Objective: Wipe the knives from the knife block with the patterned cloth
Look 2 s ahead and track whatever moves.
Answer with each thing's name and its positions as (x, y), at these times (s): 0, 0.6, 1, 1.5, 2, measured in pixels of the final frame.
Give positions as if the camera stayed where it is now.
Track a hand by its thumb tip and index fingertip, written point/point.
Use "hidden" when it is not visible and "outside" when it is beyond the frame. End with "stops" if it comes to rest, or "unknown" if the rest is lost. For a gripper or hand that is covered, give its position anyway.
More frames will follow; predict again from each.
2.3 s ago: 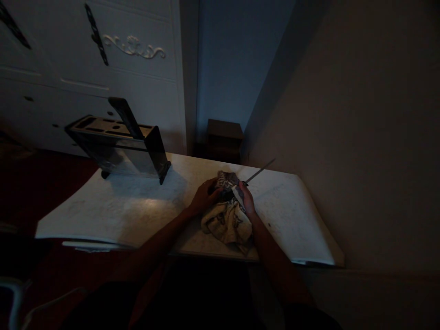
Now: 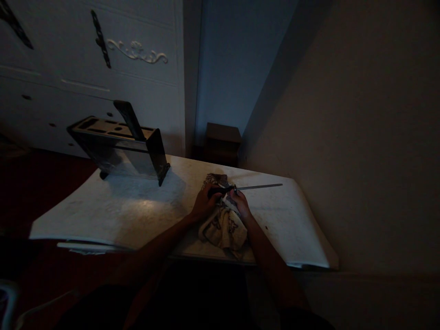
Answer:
black-handled honing steel: (241, 188) (239, 187) (234, 186) (230, 187) (234, 193)
left hand: (219, 193)/(219, 188) (220, 195)/(218, 188) (217, 187)/(212, 184) (201, 178)/(199, 178) (214, 188)/(210, 185)

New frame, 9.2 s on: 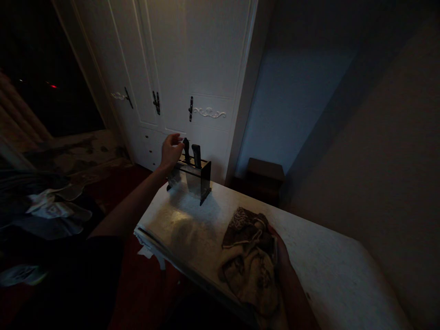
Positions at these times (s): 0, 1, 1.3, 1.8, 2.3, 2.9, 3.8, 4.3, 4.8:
patterned cloth: hidden (250, 257) (252, 258) (239, 222) (242, 228) (241, 246) (321, 282) outside outside
left hand: (183, 145)/(181, 136) (243, 226)/(239, 212) (240, 226)/(240, 213) (231, 214)/(236, 208) (247, 257)/(257, 242) (231, 248)/(231, 239) (251, 264)/(256, 251) (249, 265)/(254, 263) (193, 204)/(194, 199)

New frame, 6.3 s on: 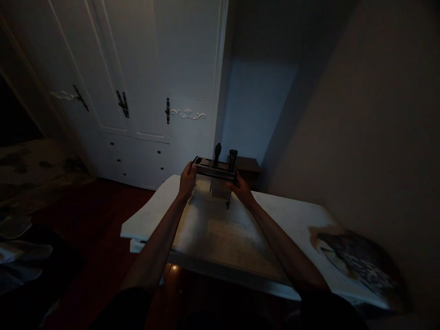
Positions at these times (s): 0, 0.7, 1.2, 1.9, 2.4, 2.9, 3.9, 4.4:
black-handled honing steel: (217, 155) (291, 167) (320, 171) (346, 177) stops
knife block: (214, 182) (279, 192) (304, 197) (327, 202) stops
left hand: (194, 164)/(195, 161) (265, 173)/(262, 169) (297, 180)/(289, 174) (329, 193)/(309, 182) (321, 194)/(310, 182) (290, 205)/(286, 200) (237, 215)/(238, 218) (236, 213)/(237, 218)
right hand: (226, 183)/(229, 170) (304, 193)/(297, 181) (332, 195)/(326, 189) (358, 193)/(353, 191) (357, 194)/(354, 192) unknown

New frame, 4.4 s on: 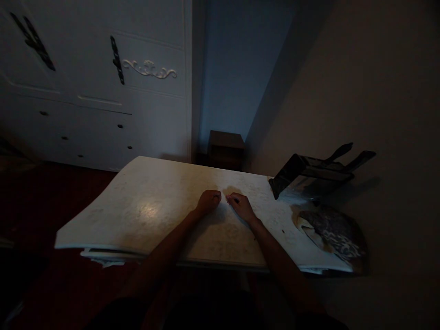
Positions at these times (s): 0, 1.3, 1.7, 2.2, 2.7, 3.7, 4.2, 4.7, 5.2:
left hand: (217, 199)/(218, 205) (228, 200)/(227, 200) (226, 200)/(226, 200) (227, 200)/(226, 200) (228, 200)/(226, 200) (229, 201)/(227, 201) (234, 204)/(235, 204) (229, 198)/(231, 200) (228, 198)/(228, 203)
right hand: (227, 196)/(228, 204) (229, 198)/(228, 206) (239, 189)/(241, 201) (247, 185)/(251, 197) (243, 186)/(246, 193) (243, 189)/(249, 199) (241, 189)/(245, 198) (240, 191)/(240, 194) (239, 194)/(238, 195)

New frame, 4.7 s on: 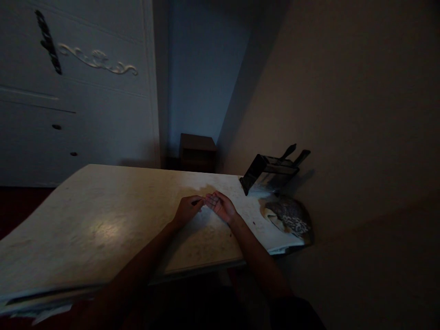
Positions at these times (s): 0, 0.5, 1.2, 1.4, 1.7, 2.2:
left hand: (204, 201)/(206, 203) (203, 201)/(204, 206) (201, 203)/(200, 206) (200, 200)/(197, 203) (198, 198)/(196, 200) (201, 197)/(199, 200)
right hand: (214, 192)/(215, 195) (213, 195)/(212, 197) (213, 201)/(212, 201) (218, 202)/(217, 201) (232, 204)/(230, 202) (296, 186)/(294, 185)

